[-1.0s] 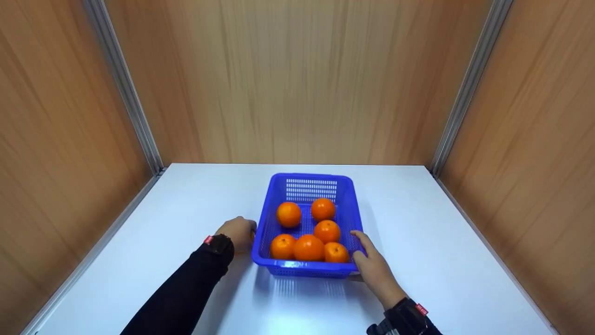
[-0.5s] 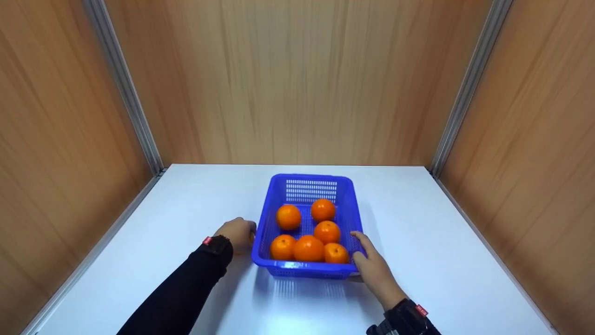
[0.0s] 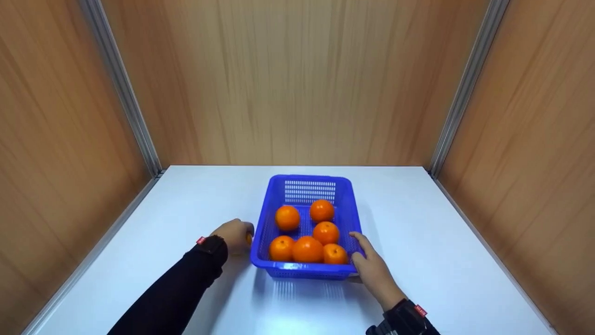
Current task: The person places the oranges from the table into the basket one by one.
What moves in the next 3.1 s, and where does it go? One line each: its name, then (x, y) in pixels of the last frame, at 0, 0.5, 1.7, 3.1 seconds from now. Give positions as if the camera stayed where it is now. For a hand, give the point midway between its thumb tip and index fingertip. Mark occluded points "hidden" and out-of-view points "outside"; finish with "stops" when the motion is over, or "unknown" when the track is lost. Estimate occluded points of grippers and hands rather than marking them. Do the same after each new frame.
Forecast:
orange: (244, 238) (239, 233) (244, 208) (275, 202)
left hand: (247, 244) (243, 240) (248, 216) (278, 211)

